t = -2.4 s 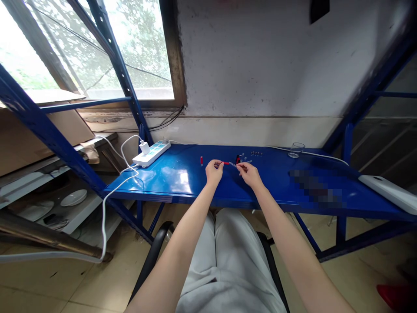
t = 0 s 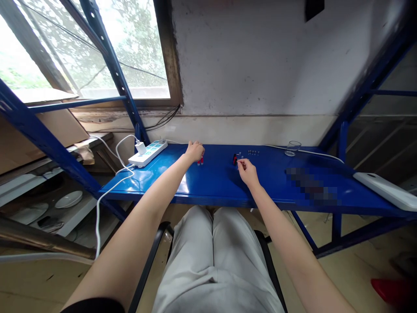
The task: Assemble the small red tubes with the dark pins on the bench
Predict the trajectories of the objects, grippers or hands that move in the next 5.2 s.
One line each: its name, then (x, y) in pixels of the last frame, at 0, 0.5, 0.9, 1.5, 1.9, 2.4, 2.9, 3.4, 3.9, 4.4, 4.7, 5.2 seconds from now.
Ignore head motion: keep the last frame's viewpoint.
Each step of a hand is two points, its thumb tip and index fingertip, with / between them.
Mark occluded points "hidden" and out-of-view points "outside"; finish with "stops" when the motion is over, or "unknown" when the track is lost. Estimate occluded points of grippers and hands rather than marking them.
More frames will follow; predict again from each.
slim gray-tipped tool: (240, 162) (241, 162) (242, 161) (247, 161) (245, 161) (248, 164) (260, 146) (234, 153) (223, 161) (225, 160) (224, 164) (223, 166)
small dark tube: hidden hidden hidden hidden hidden hidden (232, 163) (222, 160) (213, 161) (214, 162) (217, 164) (218, 165)
left hand: (201, 156)/(202, 158) (203, 157)/(203, 157) (202, 157)/(202, 157) (217, 159)/(221, 153) (229, 174)/(233, 163) (234, 167)/(237, 158) (233, 164)/(234, 162) (220, 161)/(219, 161) (210, 161)/(209, 162) (211, 162)/(211, 163) (214, 162)/(214, 162) (219, 166)/(219, 157)
right hand: (238, 162)/(237, 164) (239, 162)/(237, 164) (239, 162)/(238, 163) (251, 163)/(248, 159) (246, 163)/(243, 161) (249, 165)/(247, 166) (255, 145)/(256, 143) (234, 154)/(235, 153) (225, 162)/(225, 162) (229, 159)/(228, 160) (224, 163)/(224, 165) (221, 166)/(223, 168)

